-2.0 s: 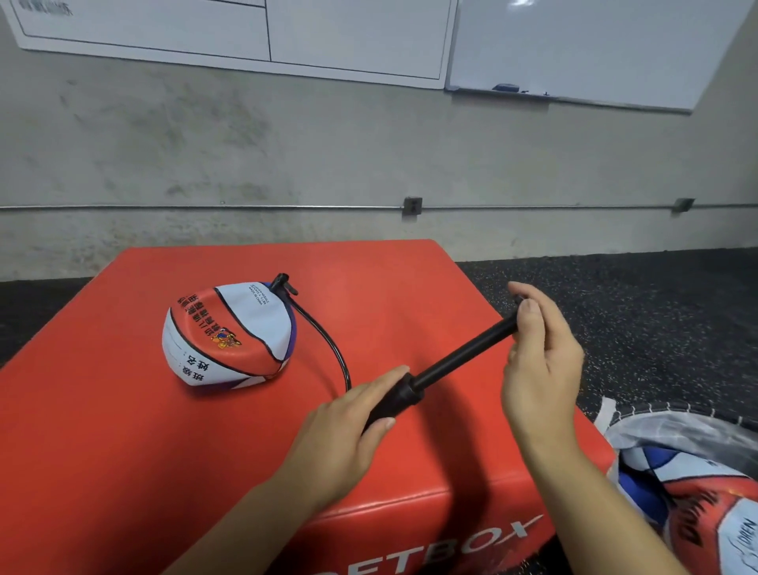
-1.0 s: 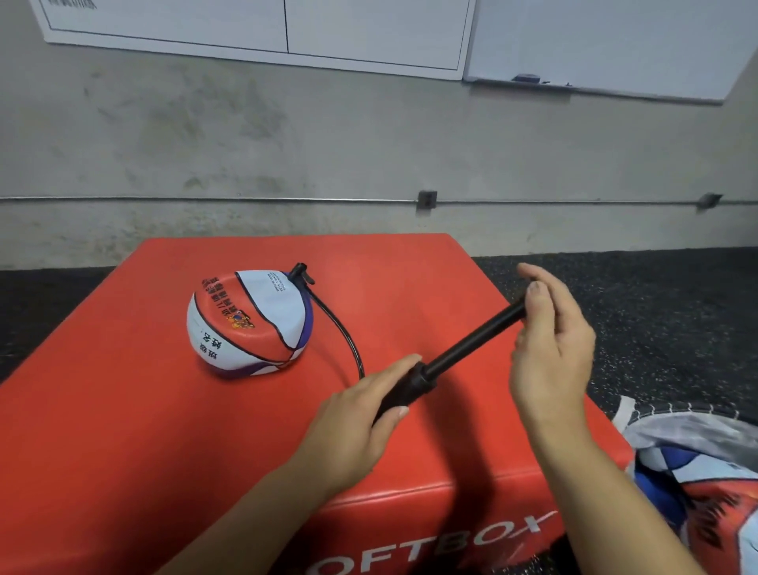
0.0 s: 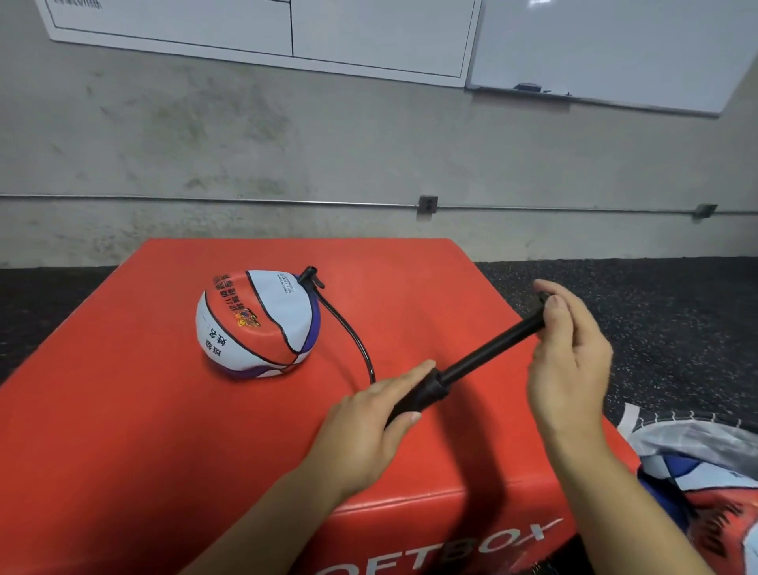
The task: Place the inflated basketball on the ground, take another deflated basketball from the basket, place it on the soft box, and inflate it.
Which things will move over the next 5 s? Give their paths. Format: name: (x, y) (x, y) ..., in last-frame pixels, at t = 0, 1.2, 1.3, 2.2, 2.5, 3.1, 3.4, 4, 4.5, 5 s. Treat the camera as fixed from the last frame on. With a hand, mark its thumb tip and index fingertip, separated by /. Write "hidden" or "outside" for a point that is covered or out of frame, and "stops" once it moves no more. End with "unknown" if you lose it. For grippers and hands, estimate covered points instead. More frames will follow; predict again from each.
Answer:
black hand pump with hose: (420, 394) (407, 389) (397, 386) (423, 392) (401, 391) (404, 392) (423, 396) (409, 394) (411, 391) (429, 399)
left hand: (416, 410)/(433, 358) (406, 408)/(419, 353) (399, 404)/(408, 351) (416, 411)/(433, 358) (398, 409)/(412, 354) (407, 409)/(416, 354) (419, 417)/(437, 361) (406, 411)/(419, 353) (412, 410)/(425, 353) (420, 416)/(437, 359)
right hand: (560, 303)/(539, 285) (497, 309)/(477, 295) (450, 321)/(433, 309) (567, 297)/(543, 278) (473, 314)/(453, 299) (452, 337)/(434, 323) (546, 309)/(522, 295) (466, 340)/(443, 329) (451, 345)/(437, 329) (575, 312)/(544, 300)

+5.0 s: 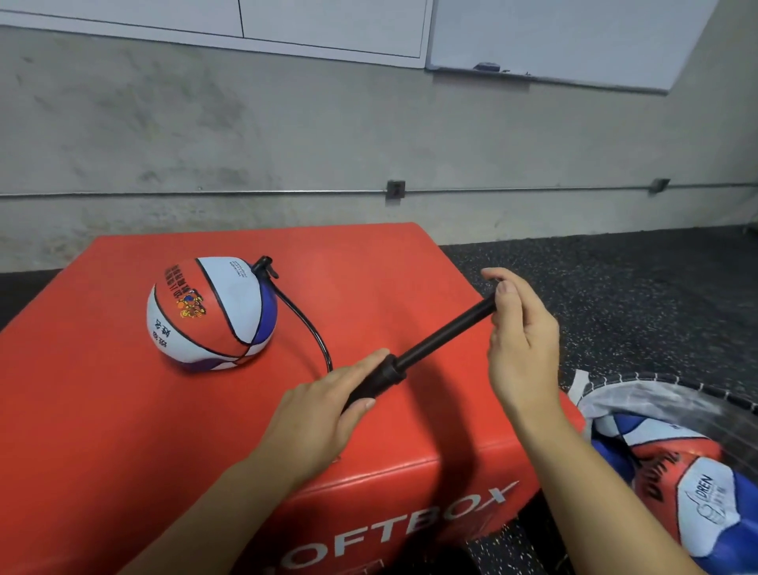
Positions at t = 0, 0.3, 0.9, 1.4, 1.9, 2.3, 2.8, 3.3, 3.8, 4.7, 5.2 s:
black hand pump with hose: (379, 379) (372, 379) (371, 376) (379, 376) (355, 375) (370, 373) (376, 375) (353, 376) (375, 378) (345, 374) (363, 377)
left hand: (373, 397)/(386, 340) (369, 396)/(380, 341) (372, 390)/(377, 335) (373, 390)/(384, 337) (361, 393)/(365, 336) (371, 390)/(379, 336) (371, 391)/(380, 338) (362, 391)/(364, 335) (372, 391)/(384, 337) (353, 391)/(357, 334) (364, 391)/(373, 337)
right hand: (510, 286)/(484, 277) (441, 316)/(420, 304) (412, 332)/(393, 320) (510, 283)/(484, 270) (392, 331)/(371, 317) (413, 323)/(397, 313) (500, 280)/(476, 270) (391, 332)/(370, 324) (464, 302)/(442, 292) (379, 324)/(361, 315) (422, 314)/(403, 301)

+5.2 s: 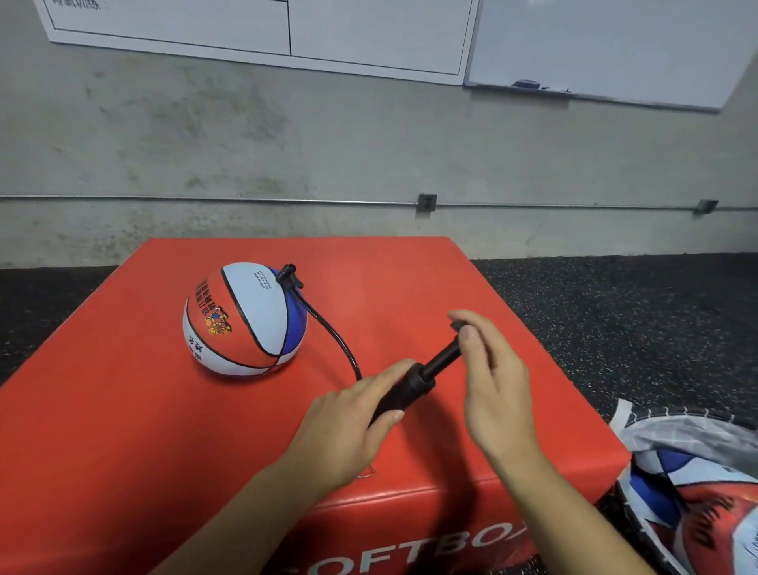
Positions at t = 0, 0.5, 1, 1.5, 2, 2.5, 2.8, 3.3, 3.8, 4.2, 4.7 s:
black hand pump with hose: (403, 392) (413, 396) (371, 388) (327, 357) (326, 353) (360, 383) (386, 376) (432, 388) (406, 376) (421, 385) (407, 380)
left hand: (402, 407)/(414, 353) (405, 411)/(420, 359) (383, 404)/(392, 349) (276, 343)/(214, 256) (274, 340)/(224, 258) (318, 351)/(283, 282) (406, 401)/(399, 324) (433, 403)/(444, 347) (411, 398)/(414, 340) (418, 406)/(430, 346) (411, 398)/(418, 340)
right hand: (467, 333)/(447, 318) (536, 311)/(508, 298) (409, 336)/(390, 326) (363, 298)/(347, 290) (361, 296)/(347, 287) (386, 316)/(370, 310) (411, 332)/(394, 319) (552, 304)/(528, 289) (430, 341)/(411, 330) (490, 311)/(469, 294) (459, 318)/(437, 307)

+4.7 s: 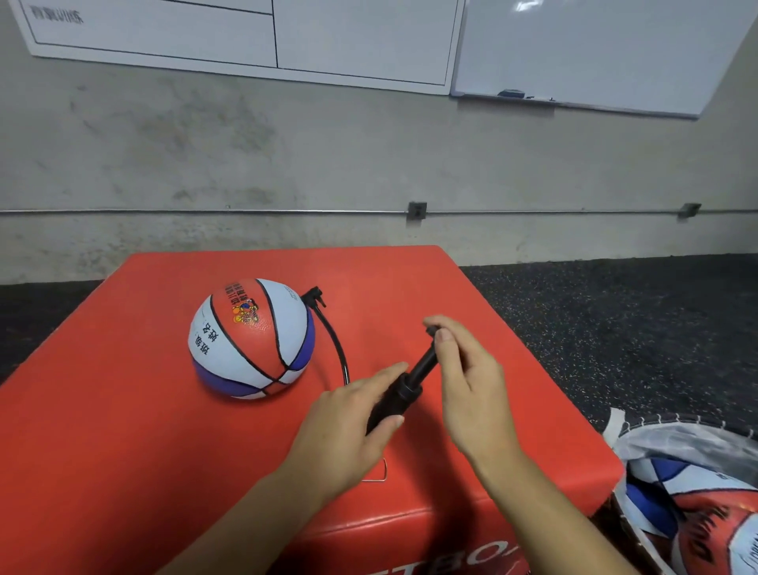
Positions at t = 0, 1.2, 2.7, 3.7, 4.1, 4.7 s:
red, white and blue mini basketball: (252, 338) (264, 346) (218, 342) hidden hidden outside
black hand pump with hose: (393, 403) (384, 434) (380, 445) stops
left hand: (400, 418)/(406, 356) (284, 367)/(223, 285) (210, 360)/(179, 308) unknown
right hand: (446, 335)/(424, 323) (356, 381)/(372, 390) (254, 364)/(290, 301) unknown

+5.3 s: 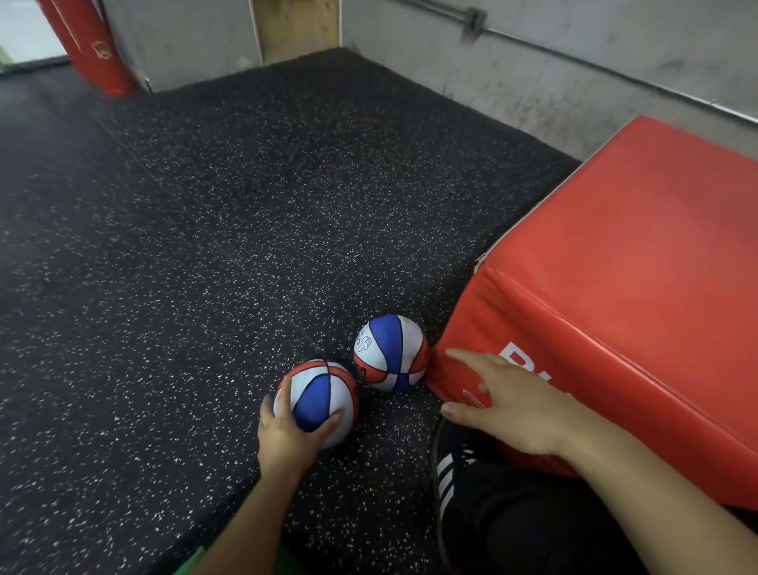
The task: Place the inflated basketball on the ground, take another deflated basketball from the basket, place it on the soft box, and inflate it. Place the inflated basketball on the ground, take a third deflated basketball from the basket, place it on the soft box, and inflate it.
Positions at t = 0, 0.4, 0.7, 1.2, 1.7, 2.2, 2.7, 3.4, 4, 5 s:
red, white and blue mini basketball: (317, 403) (340, 429) hidden hidden hidden hidden hidden hidden hidden hidden
left hand: (347, 414)/(287, 373) (514, 370)/(467, 301) outside unknown
right hand: (438, 408)/(441, 344) (573, 408)/(580, 341) outside unknown

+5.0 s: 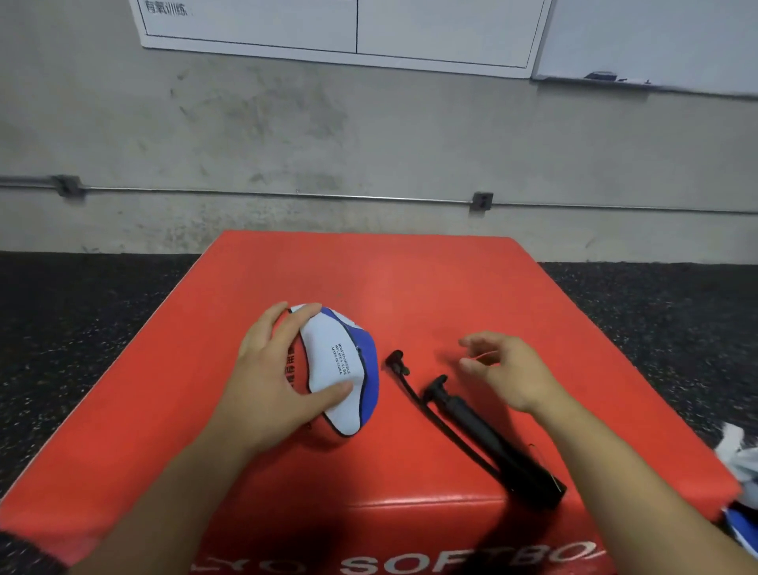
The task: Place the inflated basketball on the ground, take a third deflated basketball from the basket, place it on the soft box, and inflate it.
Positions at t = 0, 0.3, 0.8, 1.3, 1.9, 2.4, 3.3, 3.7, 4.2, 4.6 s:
black hand pump with hose: (491, 445) (485, 436) (469, 416) (470, 424) (467, 426) (459, 426) (427, 419) (402, 398) (378, 383) (358, 343)
red, white and blue mini basketball with black lettering: (332, 369) (340, 362) (343, 360) (350, 365) (341, 366) (331, 366) (311, 363) (309, 364) (302, 363) (301, 362)
left hand: (346, 390)/(319, 303) (350, 385)/(324, 304) (356, 363)/(343, 302) (368, 366)/(346, 302) (362, 369)/(342, 302) (361, 368)/(342, 304) (364, 366)/(344, 294) (364, 360)/(349, 312) (360, 360)/(341, 317) (355, 363)/(337, 317)
right hand: (461, 366)/(458, 348) (385, 368)/(389, 342) (394, 321)/(393, 305) (394, 335)/(390, 326) (394, 338)/(388, 328) (394, 339)/(389, 327) (382, 337)/(390, 320) (379, 336)/(381, 313) (362, 341)/(358, 323) (350, 350)/(344, 329)

